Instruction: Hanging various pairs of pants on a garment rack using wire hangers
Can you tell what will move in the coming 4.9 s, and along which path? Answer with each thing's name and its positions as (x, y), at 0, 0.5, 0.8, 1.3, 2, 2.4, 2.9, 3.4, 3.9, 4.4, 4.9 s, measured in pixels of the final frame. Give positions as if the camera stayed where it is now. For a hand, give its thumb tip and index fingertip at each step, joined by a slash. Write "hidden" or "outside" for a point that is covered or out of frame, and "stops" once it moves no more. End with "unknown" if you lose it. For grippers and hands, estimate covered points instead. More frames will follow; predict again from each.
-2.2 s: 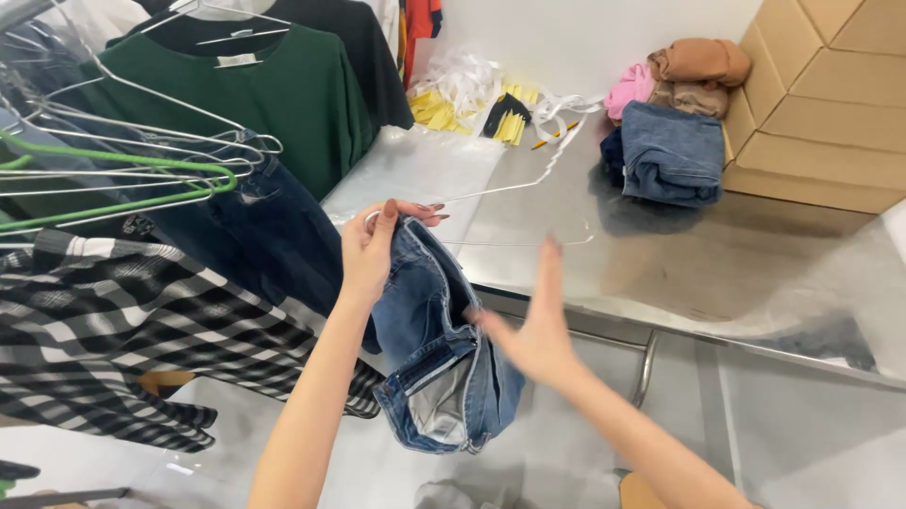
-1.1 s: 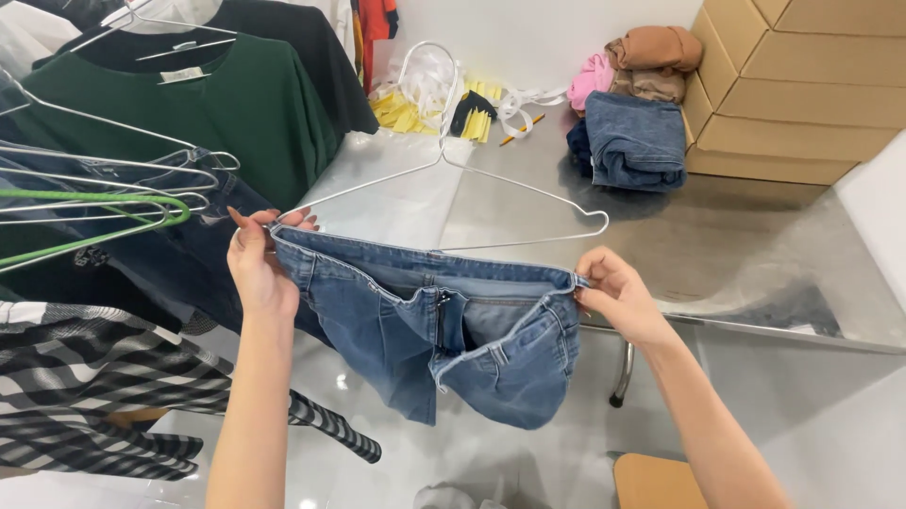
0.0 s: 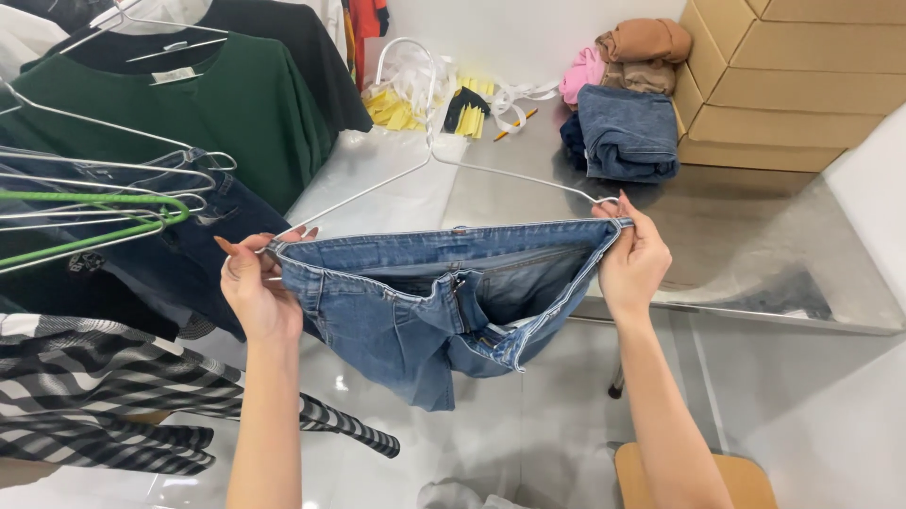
blue jeans with open fly: (446, 304) (417, 324) (429, 340) (458, 342) (466, 331) (476, 343) (471, 340) (446, 331) (377, 314) (283, 240) (230, 179)
white wire hanger: (432, 173) (378, 205) (397, 213) (457, 213) (475, 225) (482, 228) (470, 222) (430, 213) (339, 195) (199, 102) (98, 53)
dark blue jeans: (191, 262) (191, 262) (191, 262) (191, 262) (191, 262) (191, 262) (191, 262) (120, 237) (63, 255) (133, 240) (170, 228)
silver wire hanger: (42, 110) (42, 110) (42, 110) (42, 110) (42, 110) (42, 110) (42, 110) (45, 114) (43, 120) (72, 134) (89, 142)
left hand: (232, 243)/(265, 239) (198, 243)/(228, 236) (223, 236)/(251, 229) (266, 227)/(310, 217) (291, 228)/(337, 241) (315, 231)/(340, 231) (281, 197)/(293, 197) (294, 186)/(252, 159) (262, 245)/(235, 215) (233, 255)/(235, 275) (261, 249)/(241, 253)
right hand: (629, 215)/(615, 198) (588, 275)/(580, 264) (589, 289)/(560, 266) (612, 253)/(567, 244) (611, 278)/(571, 265) (615, 290)/(583, 281) (570, 288)/(552, 277) (517, 278)/(502, 269) (413, 244)/(403, 236) (269, 143)/(263, 138) (177, 98)/(169, 90)

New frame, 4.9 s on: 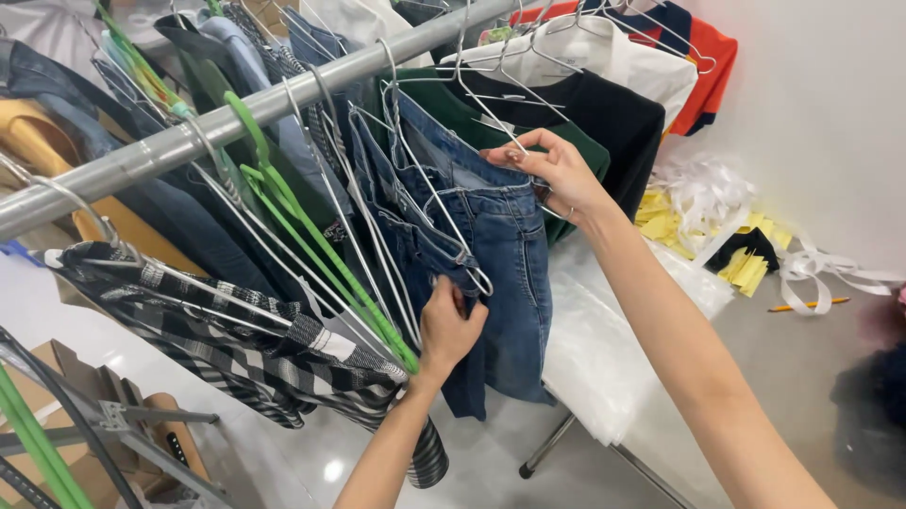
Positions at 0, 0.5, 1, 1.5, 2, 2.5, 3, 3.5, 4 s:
blue jeans with open fly: (498, 240) (503, 225) (516, 292) stops
white wire hanger: (460, 85) (446, 111) (456, 128) stops
dark blue jeans: (432, 269) (467, 286) (446, 310) stops
silver wire hanger: (403, 148) (407, 137) (422, 159) stops
left hand: (476, 306)/(458, 300) (528, 287)/(503, 286) (550, 341)/(536, 339) (639, 389)/(643, 405) (724, 408)/(719, 421) (803, 408)/(803, 417) (798, 396)/(796, 405) (793, 402)/(791, 409) (845, 415)/(812, 407)
right hand: (511, 159)/(505, 146) (503, 181)/(498, 163) (613, 297)/(603, 282) outside/(764, 497) outside outside outside outside outside

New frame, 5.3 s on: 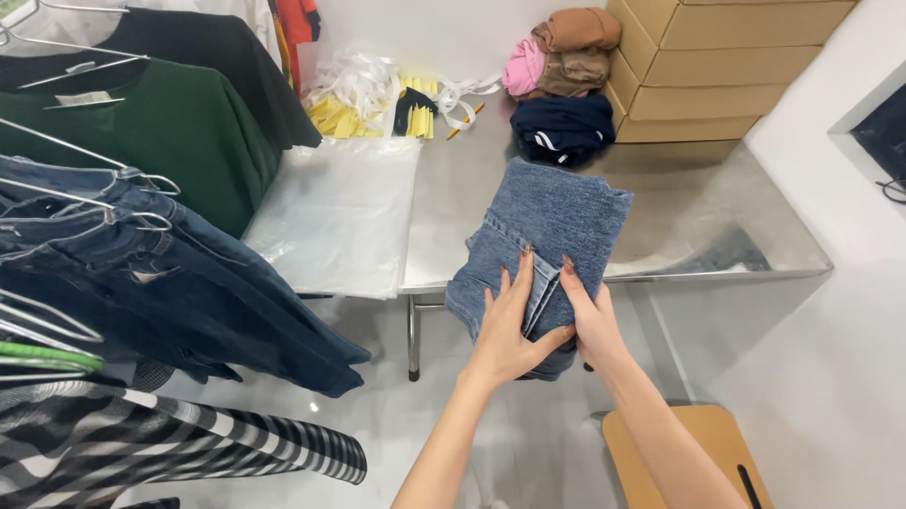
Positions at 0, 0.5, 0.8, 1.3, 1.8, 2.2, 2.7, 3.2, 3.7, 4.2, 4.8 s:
blue jeans with pocket patch: (545, 254) (605, 297) (614, 300) (592, 317) (559, 335) (560, 270) (599, 307) (579, 294) (600, 261) (571, 313) (574, 317)
left hand: (570, 332)/(531, 251) (421, 289)/(392, 265) (446, 271)/(452, 249) (500, 297)/(504, 293) (493, 276)/(494, 273) (499, 254)/(478, 217) (482, 301)/(512, 258) (522, 236)/(518, 238) (606, 271)/(597, 249) (559, 264)/(543, 245) (425, 266)/(422, 250)
right hand: (550, 246)/(554, 259) (669, 251)/(659, 253) (670, 244)/(660, 237) (639, 243)/(622, 237) (615, 390)/(574, 274) (601, 241)/(614, 246) (648, 219)/(630, 225) (618, 261)/(607, 260) (562, 314)/(592, 254) (607, 266)/(585, 276) (736, 184)/(744, 218)

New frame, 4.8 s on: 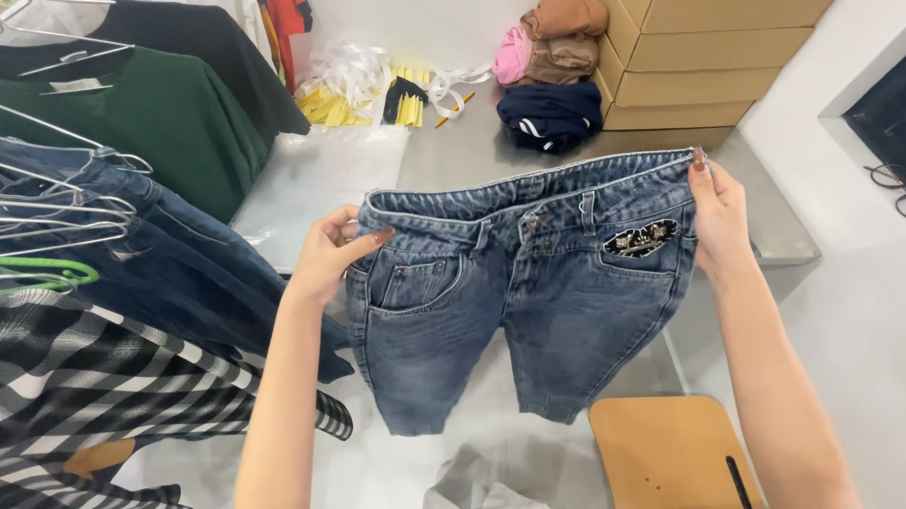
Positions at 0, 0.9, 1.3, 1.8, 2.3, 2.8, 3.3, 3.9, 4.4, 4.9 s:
blue jeans with pocket patch: (517, 283) (539, 284) (520, 294) (448, 324) (364, 343) (260, 366) (168, 383) (201, 413) (210, 393) (260, 380)
white wire hanger: hidden hidden hidden hidden hidden hidden outside outside outside (234, 125)
left hand: (385, 237)/(383, 222) (377, 239)/(389, 227) (358, 233)/(370, 228) (245, 322)/(263, 312) (211, 319)/(224, 310) (100, 342)/(116, 333) (80, 331)/(95, 322) (106, 335)/(118, 325) (140, 325)/(155, 314) (190, 291)/(207, 287)
right hand: (698, 160)/(706, 194) (713, 162)/(716, 165) (709, 170)/(699, 188) (588, 183)/(596, 198) (454, 206)/(455, 214) (315, 226)/(309, 213) (79, 205)/(52, 206) (76, 212)/(79, 211) (30, 175)/(44, 184) (372, 164)/(347, 170)

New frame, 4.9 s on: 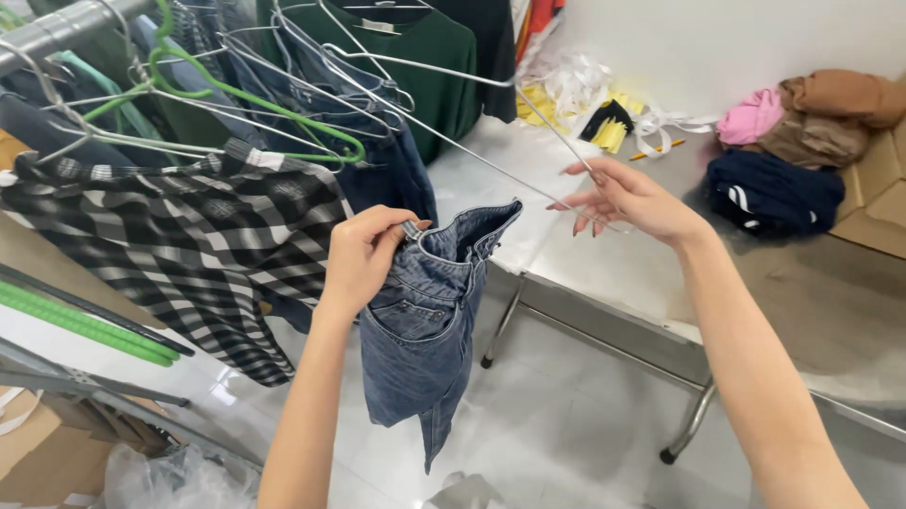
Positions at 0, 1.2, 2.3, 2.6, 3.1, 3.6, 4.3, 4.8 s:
blue jeans with pocket patch: (425, 318) (510, 379) (550, 376) (540, 384) (572, 375) (571, 349) (520, 336) (564, 330)
white wire hanger: (503, 99) (668, 329) (713, 331) (706, 333) (734, 317) (730, 265) (607, 186) (585, 194)
left hand: (408, 220)/(422, 223) (463, 272)/(478, 265) (519, 267)/(533, 262) (518, 270)/(531, 264) (549, 241)/(574, 252) (495, 179)/(517, 199) (401, 157)/(426, 171) (388, 175)/(413, 183)
right hand: (595, 175)/(565, 171) (757, 365)/(738, 379) (700, 309)/(692, 344) (707, 301)/(691, 340) (739, 275)/(716, 317) (768, 380)/(783, 377) (691, 378)/(672, 373) (790, 343)/(835, 311)

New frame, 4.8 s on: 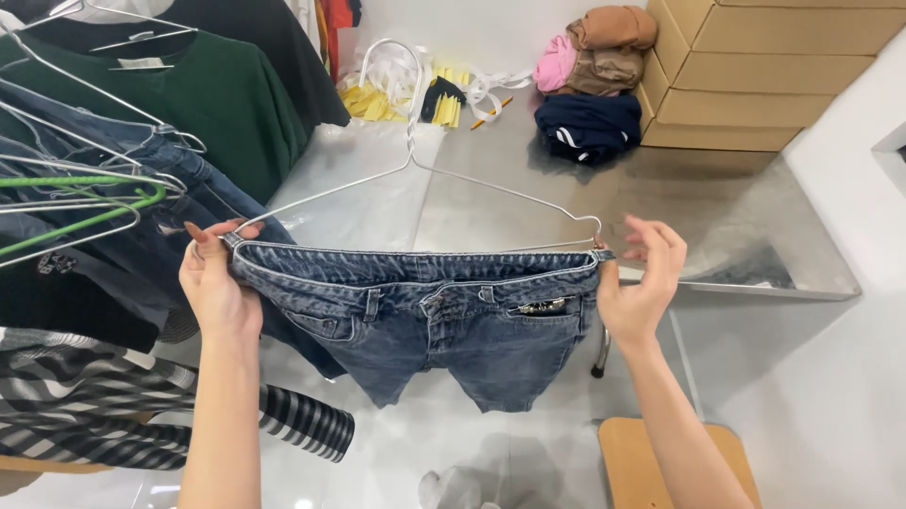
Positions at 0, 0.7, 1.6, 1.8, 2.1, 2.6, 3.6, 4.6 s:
blue jeans with pocket patch: (432, 318) (432, 327) (448, 354) (442, 354) (447, 360) (401, 366) (280, 306) (238, 293)
white wire hanger: (413, 181) (392, 204) (443, 225) (437, 234) (419, 234) (330, 239) (203, 174) (27, 123)
green plastic hanger: (71, 208) (71, 208) (71, 208) (71, 208) (71, 208) (71, 208) outside outside
left hand: (194, 229)/(231, 227) (202, 218)/(230, 219) (263, 209)/(288, 215) (279, 204)/(298, 214) (228, 208)/(228, 199) (183, 202)/(200, 203) (156, 275)/(162, 266) (173, 273)/(187, 267)
right hand: (615, 255)/(632, 219) (590, 282)/(584, 274) (573, 298)/(523, 280) (525, 322)/(514, 307) (507, 316)/(500, 295) (430, 305)/(410, 288) (286, 229)/(265, 216) (121, 187)/(56, 162)

